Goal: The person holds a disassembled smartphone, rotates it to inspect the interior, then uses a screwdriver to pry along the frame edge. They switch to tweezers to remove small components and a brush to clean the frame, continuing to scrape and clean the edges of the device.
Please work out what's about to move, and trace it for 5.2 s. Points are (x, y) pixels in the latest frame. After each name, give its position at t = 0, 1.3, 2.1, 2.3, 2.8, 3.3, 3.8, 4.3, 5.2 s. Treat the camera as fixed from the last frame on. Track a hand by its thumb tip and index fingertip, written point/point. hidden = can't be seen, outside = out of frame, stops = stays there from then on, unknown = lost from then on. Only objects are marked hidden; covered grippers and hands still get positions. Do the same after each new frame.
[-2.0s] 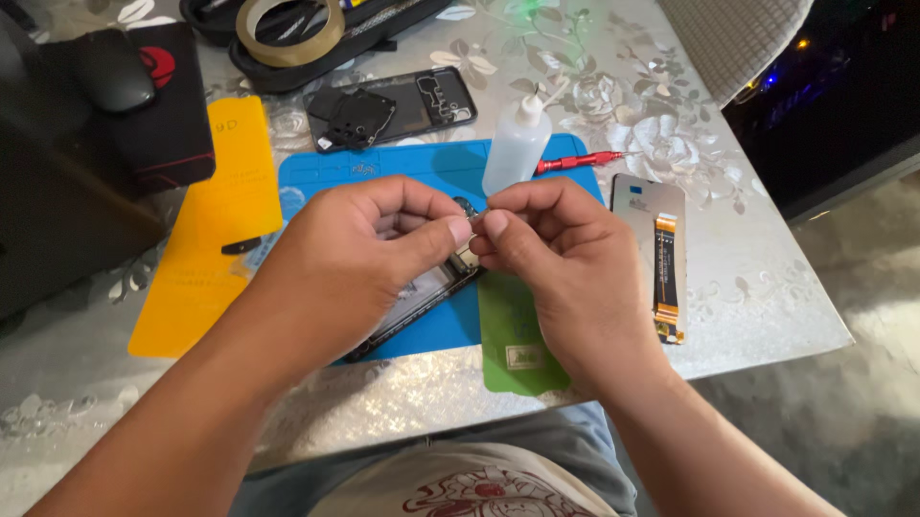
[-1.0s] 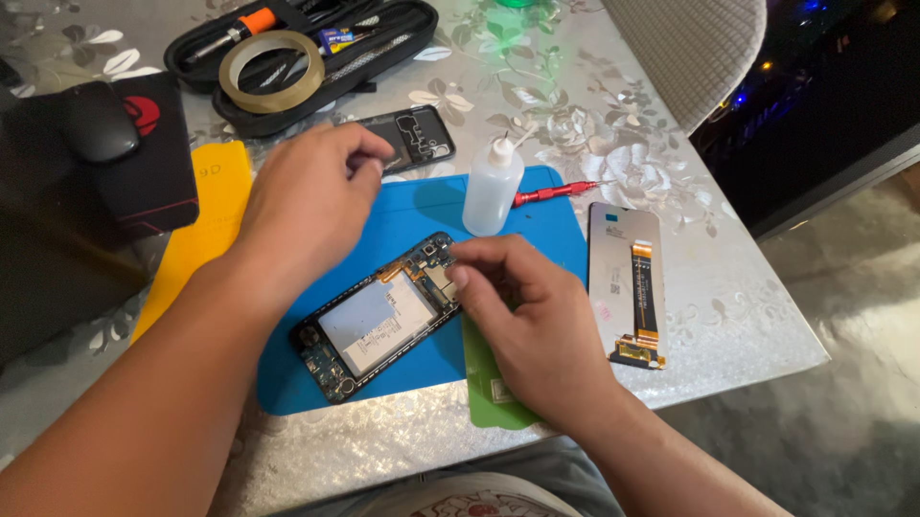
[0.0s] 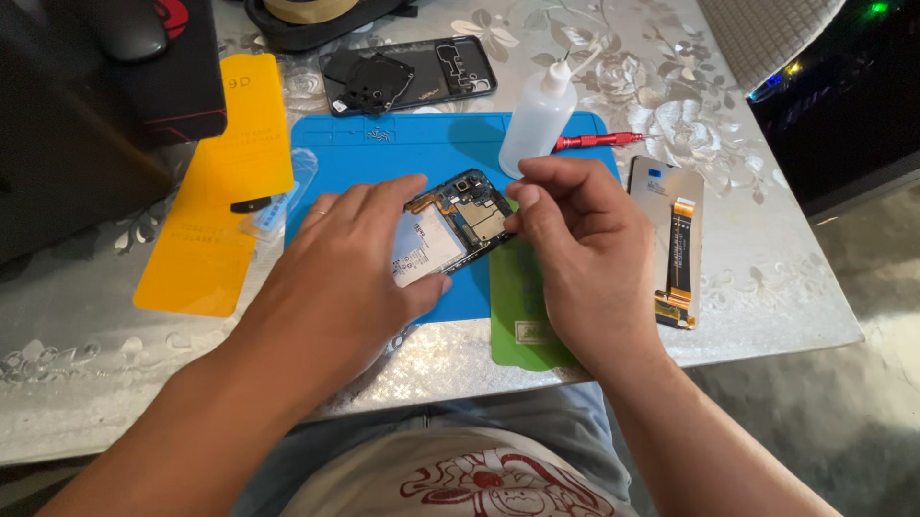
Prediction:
disassembled smartphone frame: (431, 238) (461, 218) (491, 214) stops
left hand: (438, 292)/(414, 184) (467, 248)/(399, 149) (457, 241)/(474, 207) (460, 237)/(481, 202) stops
right hand: (526, 192)/(523, 172) (519, 219)/(502, 201) (552, 217)/(530, 180) (560, 213)/(534, 177) stops

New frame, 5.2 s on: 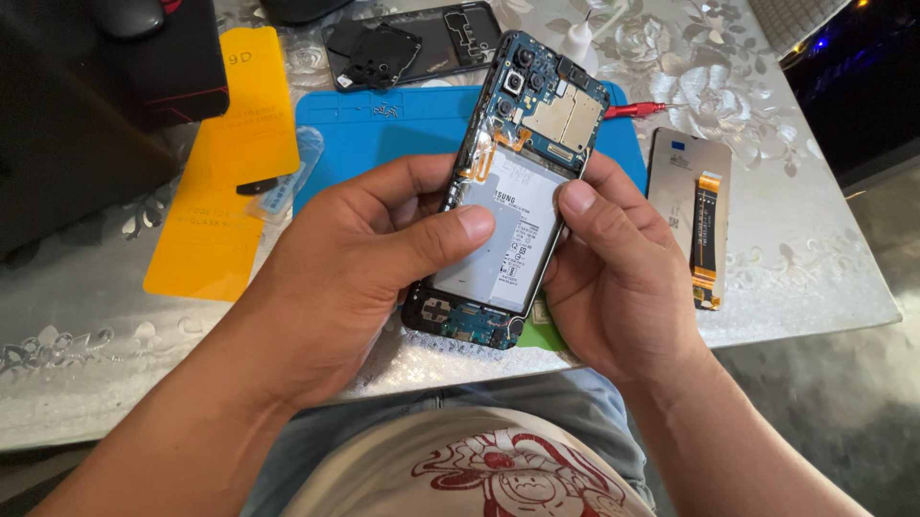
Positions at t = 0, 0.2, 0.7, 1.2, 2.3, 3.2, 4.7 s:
disassembled smartphone frame: (509, 190) (508, 189) (504, 195) (503, 196) (504, 189) (503, 190) (485, 182)
left hand: (474, 218)/(497, 179) (476, 220)/(498, 180) (474, 216)/(497, 180) (473, 215)/(494, 181) (476, 219)/(494, 181) (472, 216)/(490, 182) (398, 172)/(494, 203)
right hand: (585, 190)/(550, 154) (580, 192)/(549, 157) (580, 192)/(546, 156) (577, 191)/(546, 159) (575, 187)/(546, 160) (578, 190)/(547, 163) (562, 195)/(532, 151)

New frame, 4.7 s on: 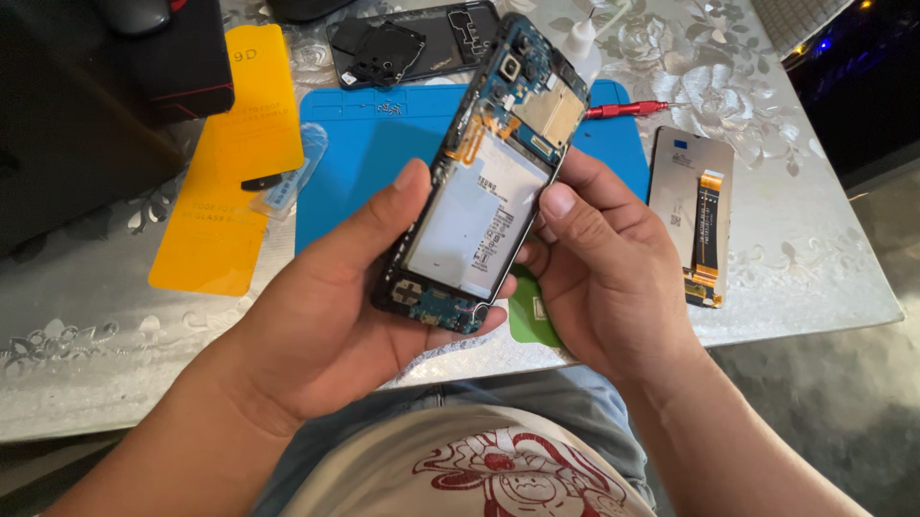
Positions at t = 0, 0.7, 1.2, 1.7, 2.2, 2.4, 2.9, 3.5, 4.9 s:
disassembled smartphone frame: (484, 180) (489, 173) (505, 175) (509, 174) (510, 173) (506, 174) (454, 154) (439, 137) (469, 134)
left hand: (398, 169)/(494, 200) (402, 170)/(497, 197) (433, 176)/(510, 195) (455, 185)/(519, 188) (452, 185)/(519, 191) (447, 183)/(519, 193) (357, 129)/(483, 165) (357, 113)/(456, 142) (400, 156)/(384, 114)
right hand: (561, 192)/(531, 150) (564, 194)/(535, 150) (560, 192)/(532, 151) (557, 195)/(536, 158) (557, 193)/(535, 158) (556, 191)/(534, 156) (555, 196)/(533, 147) (538, 202)/(529, 159) (536, 205)/(512, 172)

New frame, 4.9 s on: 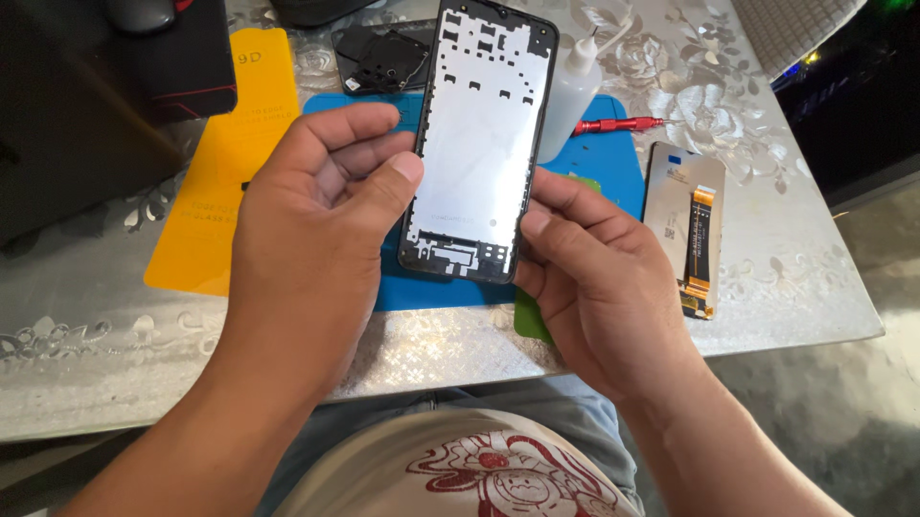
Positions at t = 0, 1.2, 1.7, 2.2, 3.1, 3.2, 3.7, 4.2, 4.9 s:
disassembled smartphone frame: (477, 142) (455, 155) (442, 164) (398, 144) (408, 151) (415, 141) (455, 106) (424, 130) (363, 132)
translucent squeeze bottle: (569, 101) (569, 101) (569, 101) (569, 101) (565, 114) (577, 89) (579, 29) (582, 18) outside
left hand: (412, 161)/(395, 120) (372, 154)/(484, 157) (373, 177)/(491, 174) (411, 211)/(446, 154) (445, 205)/(431, 128) (450, 197)/(435, 123) (493, 160)/(480, 80) (459, 180)/(441, 108) (398, 184)/(385, 98)
right hand: (540, 212)/(517, 180) (533, 207)/(500, 176) (523, 220)/(514, 194) (541, 224)/(539, 204) (545, 126)/(606, 57) (556, 105)/(618, 41) (551, 51)/outside (558, 40)/outside (462, 56)/(463, 17)

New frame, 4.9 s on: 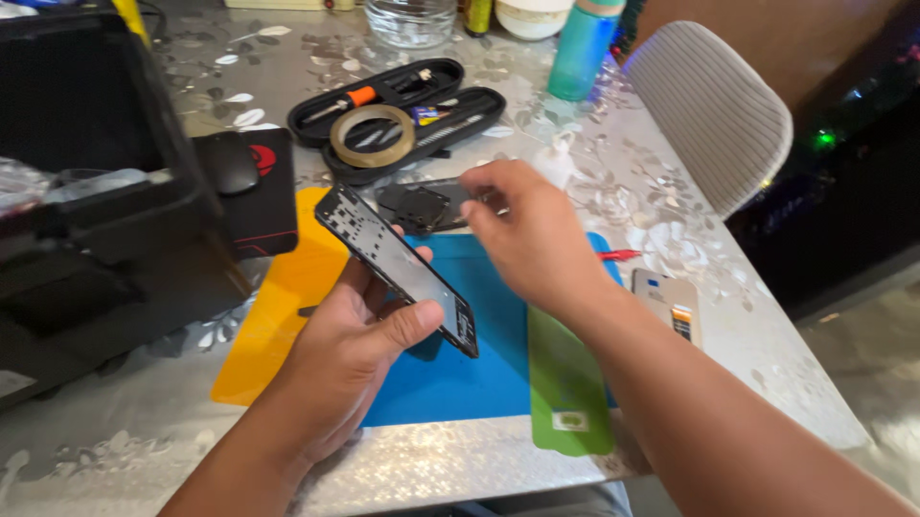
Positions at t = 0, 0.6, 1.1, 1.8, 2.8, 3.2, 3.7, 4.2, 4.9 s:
disassembled smartphone frame: (398, 269) (353, 273) (353, 270) (366, 255) (394, 235) (393, 231) (387, 244) (359, 260) (399, 291)
roll of clear tape: (372, 136) (365, 144) (317, 169) (309, 194) stops
orange and black screwdriver: hidden hidden hidden hidden hidden hidden hidden (485, 166) (536, 267)
green screen protector card: (566, 379) (566, 379) (566, 379) (566, 379) (566, 379) (566, 379) (566, 379) (566, 379) (547, 341)
left hand: (427, 307)/(413, 241) (383, 314)/(378, 256) (381, 307)/(376, 253) (395, 293)/(386, 228) (416, 266)/(408, 215) (413, 260)/(402, 209) (411, 278)/(401, 222) (399, 315)/(382, 250) (447, 350)/(421, 271)
right hand: (468, 208)/(468, 182) (396, 182)/(378, 158) (360, 205)/(346, 188) (441, 167)/(424, 145) (444, 152)/(435, 113) (441, 139)/(432, 126) (446, 127)/(435, 113) (508, 177)/(523, 167) (543, 375)/(535, 295)

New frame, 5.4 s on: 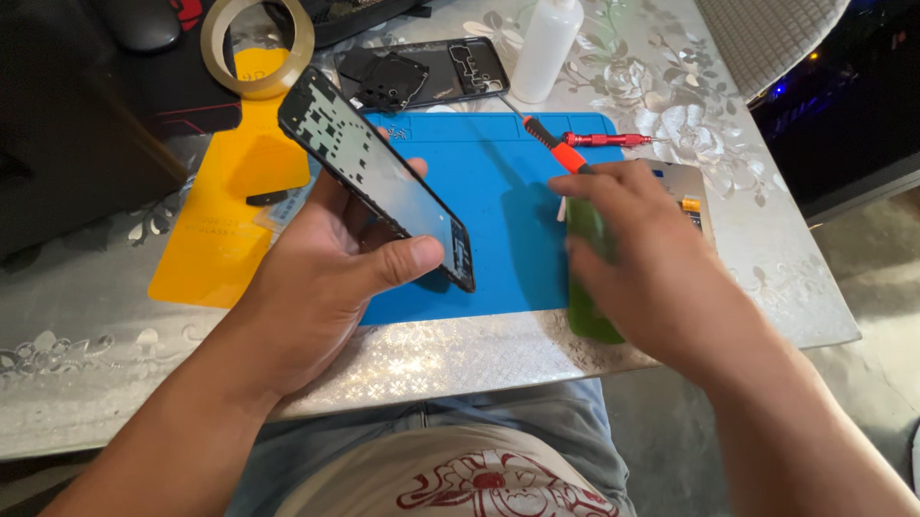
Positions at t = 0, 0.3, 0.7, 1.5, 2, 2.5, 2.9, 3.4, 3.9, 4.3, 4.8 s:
disassembled smartphone frame: (378, 178) (376, 165) (327, 132) (328, 133) (388, 160) (429, 181) (393, 192) (363, 201) (351, 202) (346, 197) (344, 197)
orange and black screwdriver: (561, 151) (545, 179) (536, 209) (516, 253) (538, 209) (496, 190) (528, 190) (552, 194) stops
green screen protector card: (589, 273) (569, 284) stops
left hand: (433, 250)/(403, 151) (431, 250)/(395, 139) (311, 151)/(363, 135) (289, 125)/(353, 121) (448, 259)/(395, 125) (480, 292)/(414, 132) (439, 275)/(363, 109) (417, 282)/(321, 125) (405, 278)/(314, 128) (398, 274)/(309, 128) (396, 267)/(310, 128)
right hand: (571, 249)/(557, 190) (572, 232)/(546, 208) (571, 231)/(573, 212) (544, 277)/(531, 244) (542, 253)/(535, 202) (479, 281)/(490, 222) (537, 234)/(529, 193) (579, 181)/(582, 148) (576, 173)/(594, 123) (578, 174)/(598, 120) (577, 178)/(590, 130)

